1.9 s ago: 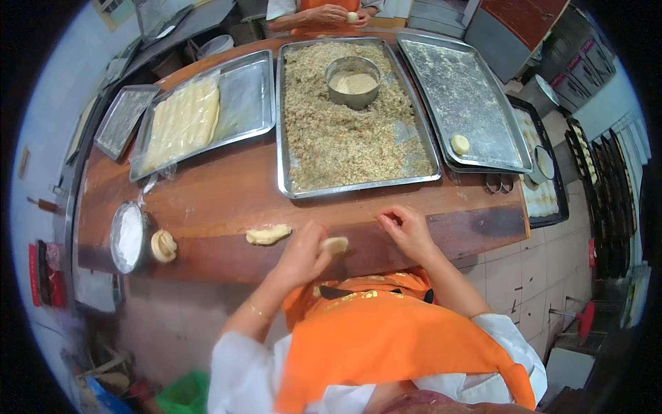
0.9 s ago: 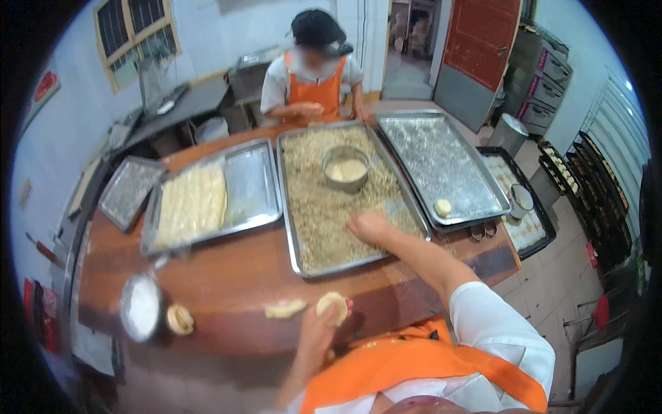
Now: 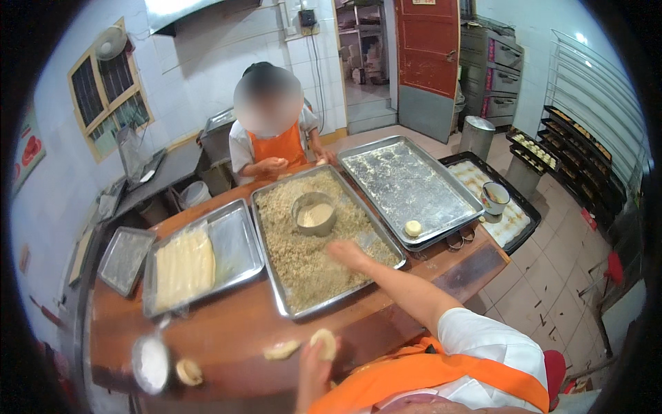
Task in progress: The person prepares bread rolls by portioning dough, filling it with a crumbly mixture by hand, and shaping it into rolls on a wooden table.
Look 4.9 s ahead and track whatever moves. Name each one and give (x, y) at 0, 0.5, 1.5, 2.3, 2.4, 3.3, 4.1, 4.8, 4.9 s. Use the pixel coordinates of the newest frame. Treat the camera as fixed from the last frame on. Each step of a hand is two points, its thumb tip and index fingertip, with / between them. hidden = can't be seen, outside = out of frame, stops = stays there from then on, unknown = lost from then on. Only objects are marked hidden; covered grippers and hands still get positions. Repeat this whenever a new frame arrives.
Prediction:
round dough wrapper / filled roll: (323, 345) (321, 344) (316, 272) (308, 270) (310, 277) (322, 276) (312, 280) (319, 281) (319, 283)
left hand: (319, 340)/(324, 333) (317, 338)/(324, 333) (311, 268)/(316, 265) (291, 264)/(305, 256) (292, 266)/(305, 259) (299, 267)/(310, 262) (294, 270)/(307, 269) (305, 275)/(314, 269) (305, 275)/(314, 271)
right hand: (325, 246)/(331, 256) (340, 229)/(327, 237) (326, 274)/(316, 261) (315, 271)/(313, 262) (314, 274)/(310, 267) (320, 261)/(308, 252) (315, 283)/(298, 259) (319, 285)/(303, 270) (316, 293)/(300, 274)

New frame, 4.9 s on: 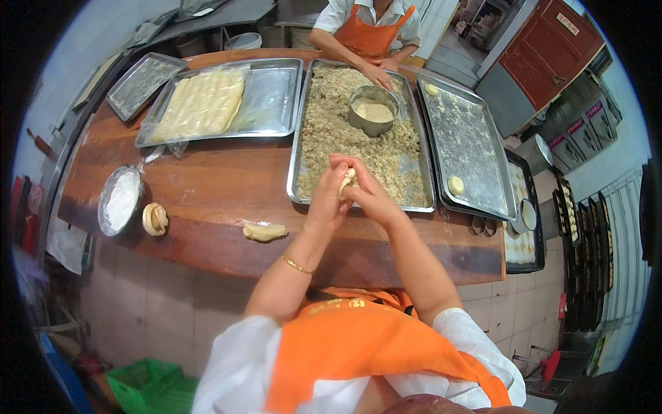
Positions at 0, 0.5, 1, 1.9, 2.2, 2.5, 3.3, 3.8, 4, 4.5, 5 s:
round dough wrapper / filled roll: (349, 180) (362, 180) (378, 186) (378, 191) (375, 193) (381, 197) (377, 199) (369, 199) (369, 199) (359, 198) (357, 195)
left hand: (338, 164)/(349, 164) (347, 172)/(366, 169) (354, 170)/(379, 181) (368, 185)/(383, 179) (361, 184)/(370, 179) (364, 184)/(381, 186) (368, 192)/(372, 184) (358, 190)/(366, 193) (365, 200)/(364, 186) (363, 192)/(370, 189) (339, 176)/(357, 178)
right hand: (342, 189)/(334, 159) (348, 181)/(347, 156) (372, 174)/(351, 166) (393, 180)/(357, 168) (384, 170)/(350, 174) (388, 176)/(361, 183) (389, 175)/(356, 185) (385, 169)/(343, 183) (389, 169)/(345, 184) (367, 180)/(357, 183) (370, 187)/(373, 185)

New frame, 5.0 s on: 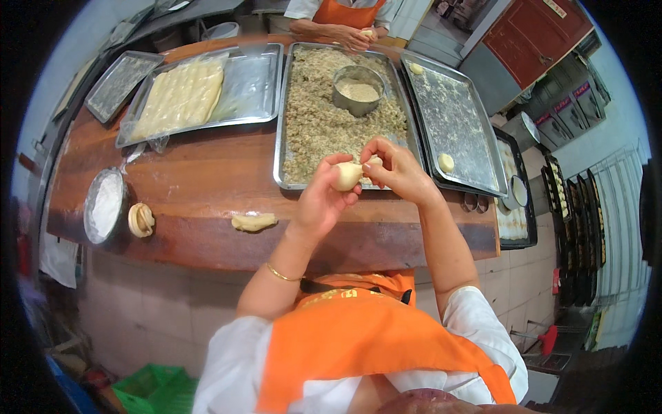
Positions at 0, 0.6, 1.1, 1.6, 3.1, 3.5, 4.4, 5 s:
round dough wrapper / filled roll: (348, 176) (338, 183) (338, 197) (309, 228) (303, 225) (321, 219) (366, 204) (451, 164)
small dough scrap: (374, 162) (363, 175) (354, 207) (347, 229) stops
left hand: (328, 158)/(347, 158) (319, 157)/(346, 172) (351, 208)/(356, 185) (315, 226)/(313, 208) (319, 227)/(302, 200) (320, 217)/(309, 195) (338, 189)/(357, 192) (307, 212)/(312, 206)
right hand: (362, 168)/(364, 165) (354, 181)/(354, 174) (359, 196)/(354, 190) (351, 234)/(347, 218) (376, 223)/(374, 218) (379, 225)/(375, 221) (369, 216)/(374, 189) (453, 169)/(457, 153)

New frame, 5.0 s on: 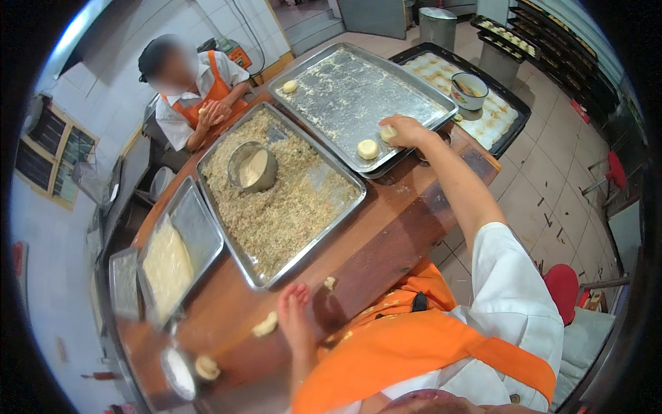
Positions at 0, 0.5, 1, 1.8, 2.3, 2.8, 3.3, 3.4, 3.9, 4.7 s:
elongated dough piece: (266, 325) (270, 321) (268, 312) (266, 313) (277, 317) (282, 309) (293, 322) stops
small dough lump: hidden hidden hidden hidden (268, 307) (243, 328) (243, 328) (243, 328) (243, 328) (269, 310)
left hand: (290, 295)/(294, 285) (277, 323)/(262, 315) (279, 313)/(269, 305) (284, 298)/(273, 295) (271, 298)/(265, 299) (284, 306)/(275, 296) (290, 315)/(287, 310) (289, 316)/(286, 312) (265, 328)/(262, 320) (275, 303)/(269, 297)
right hand: (390, 137)/(381, 121) (346, 219)/(340, 217) (284, 300)/(261, 286) (287, 316)/(259, 296) (289, 316)/(288, 316) (293, 307)/(281, 297) (336, 285)/(324, 281) (331, 290)/(321, 287) (290, 306)/(283, 304) (279, 310)/(268, 301)

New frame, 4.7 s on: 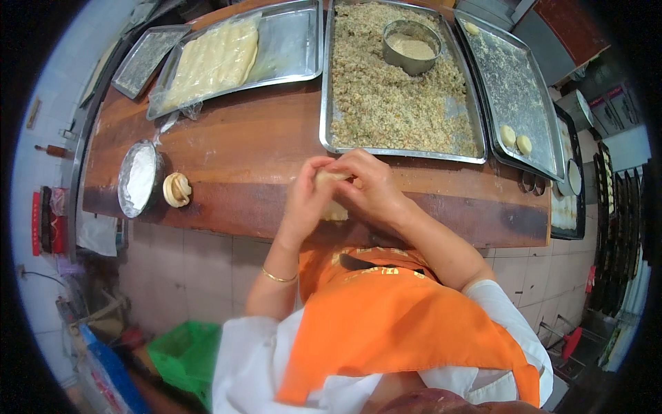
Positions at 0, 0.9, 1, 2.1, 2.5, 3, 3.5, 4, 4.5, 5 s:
elongated dough piece: (334, 211) (323, 208) (324, 212) (348, 219) (349, 219) (351, 216) (352, 214) (340, 213) (325, 209) (393, 158)
small dough lump: (329, 178) (275, 182) stops
left hand: (338, 176)/(333, 165) (299, 166)/(293, 153) (309, 166)/(299, 151) (351, 185)/(328, 161) (353, 182)/(330, 160) (357, 178)/(332, 157) (356, 179)/(334, 159) (337, 193)/(324, 171) (318, 207)/(319, 195) (386, 151)/(382, 139)
right hand: (335, 186)/(334, 169) (330, 205)/(322, 190) (334, 197)/(327, 181) (394, 111)/(398, 97) (380, 125)/(390, 116) (418, 77)/(412, 93) (427, 74)/(422, 96) (451, 71)/(430, 68) (427, 65)/(414, 66) (426, 75)/(415, 85)

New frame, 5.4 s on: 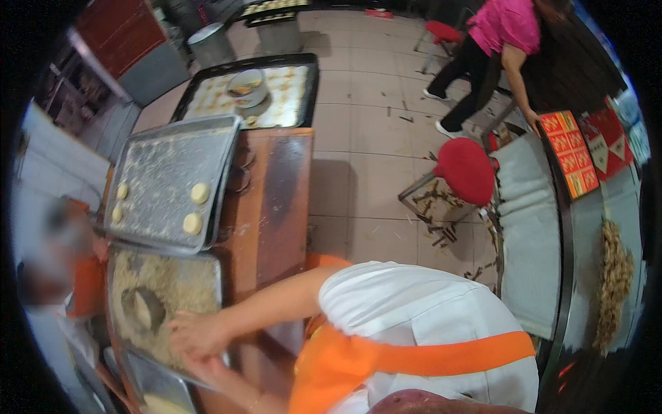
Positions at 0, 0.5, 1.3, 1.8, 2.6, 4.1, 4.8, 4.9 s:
elongated dough piece: hidden hidden hidden (181, 361) (200, 370) (201, 378) (209, 376) (206, 377)
left hand: (178, 348)/(179, 336) (176, 336)/(178, 326) (171, 335)/(171, 324) (172, 376)/(165, 359) (187, 379)/(182, 368) (205, 389)/(197, 365) (203, 387)/(206, 367) (203, 391)/(206, 370)
right hand: (190, 354)/(178, 349) (187, 341)/(183, 335) (192, 350)/(188, 344) (177, 369)/(163, 365) (197, 372)/(176, 371) (200, 391)/(177, 381) (208, 400)/(209, 387) (204, 399)/(206, 387)

